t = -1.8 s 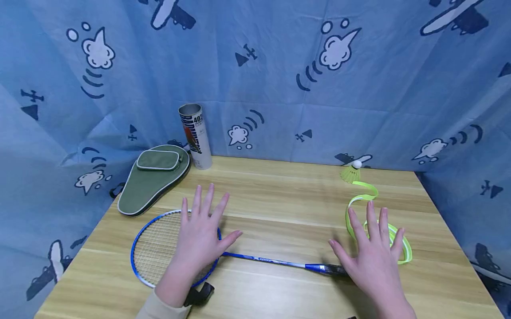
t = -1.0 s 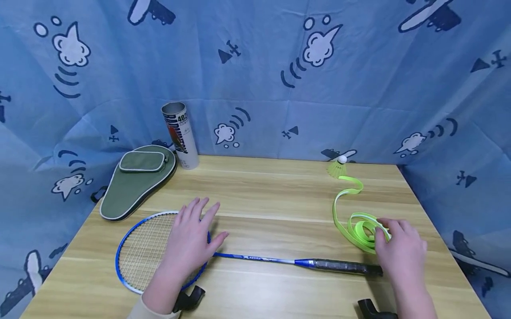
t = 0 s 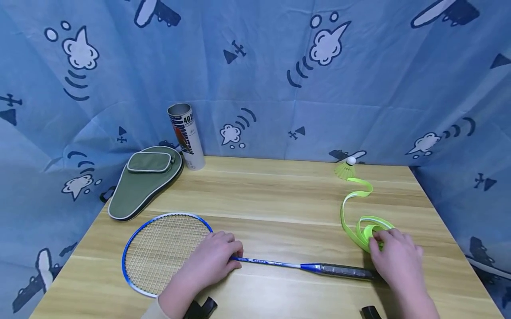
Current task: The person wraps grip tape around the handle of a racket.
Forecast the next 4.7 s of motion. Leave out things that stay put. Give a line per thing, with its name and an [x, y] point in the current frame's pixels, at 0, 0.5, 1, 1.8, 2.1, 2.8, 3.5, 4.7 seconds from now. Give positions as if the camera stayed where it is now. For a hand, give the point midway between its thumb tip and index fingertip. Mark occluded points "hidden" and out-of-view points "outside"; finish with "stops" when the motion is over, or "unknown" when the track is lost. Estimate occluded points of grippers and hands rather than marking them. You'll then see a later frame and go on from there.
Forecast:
blue badminton racket: [251, 261] [248, 257] [238, 249] [229, 200] [233, 194] [232, 186] stops
neon yellow-green grip tape: [366, 227] [368, 226] [370, 229] [368, 223] [346, 220] [333, 214] [330, 208] [315, 211]
left hand: [250, 261] [245, 254] [234, 246] [229, 200] [232, 193] [232, 186] [233, 185] [264, 182]
right hand: [382, 236] [394, 222] [392, 224] [374, 204] [349, 199] [339, 190] [332, 188] [317, 188]

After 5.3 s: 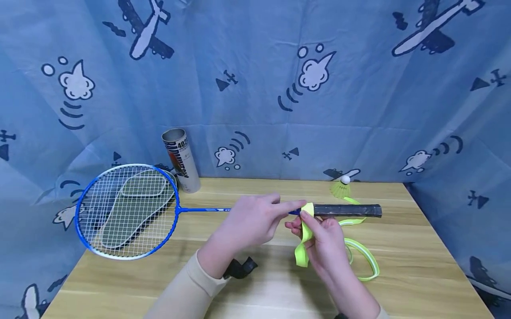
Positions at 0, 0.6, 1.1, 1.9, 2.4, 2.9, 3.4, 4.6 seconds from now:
blue badminton racket: [228, 210] [227, 209] [229, 207] [223, 207] [224, 209] [219, 208] stops
neon yellow-green grip tape: [308, 230] [302, 229] [306, 230] [301, 230] stops

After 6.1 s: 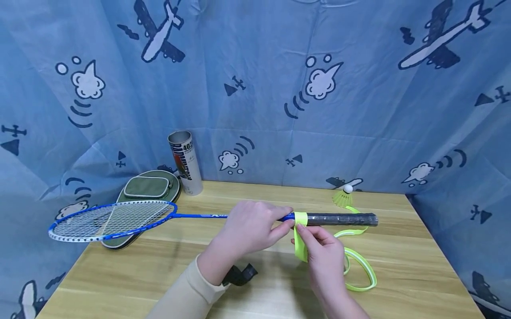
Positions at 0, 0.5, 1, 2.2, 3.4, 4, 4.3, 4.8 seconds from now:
blue badminton racket: [223, 216] [220, 217] [224, 213] [229, 217] [233, 208] [232, 207] [229, 206] [225, 210]
neon yellow-green grip tape: [301, 232] [302, 231] [301, 229] [303, 227] [311, 227] [309, 224] stops
left hand: [301, 218] [302, 218] [297, 216] [298, 215] [239, 208] [227, 206] [226, 206] [232, 210]
right hand: [305, 226] [307, 224] [307, 227] [306, 227] [316, 219] [317, 215] [315, 220] [314, 225]

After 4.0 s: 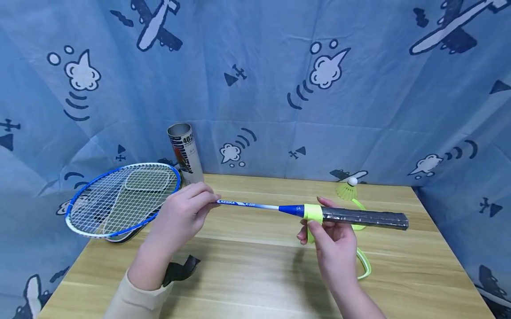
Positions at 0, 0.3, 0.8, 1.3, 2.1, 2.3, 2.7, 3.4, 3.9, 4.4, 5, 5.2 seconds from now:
blue badminton racket: [234, 203] [231, 202] [226, 206] [226, 204] [222, 204] [219, 207] [220, 208] [223, 209] [220, 207] [216, 207] stops
right hand: [321, 210] [319, 216] [318, 221] [319, 220] [321, 219] [319, 221] stops

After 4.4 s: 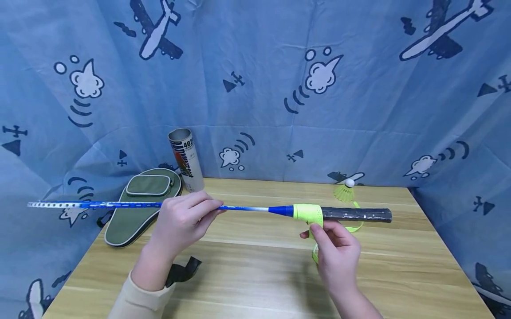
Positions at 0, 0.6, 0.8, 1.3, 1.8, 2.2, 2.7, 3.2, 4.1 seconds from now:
blue badminton racket: [216, 207] [214, 204] [214, 206] [211, 205] [207, 204] [205, 205] [204, 207] [204, 209] [207, 213]
neon yellow-green grip tape: [311, 216] [310, 211] [310, 210] [311, 214] [306, 212] [303, 209] [303, 213] stops
left hand: [232, 207] [232, 205] [231, 205] [232, 203] [229, 203] [224, 204] [224, 207] [226, 212] [230, 217]

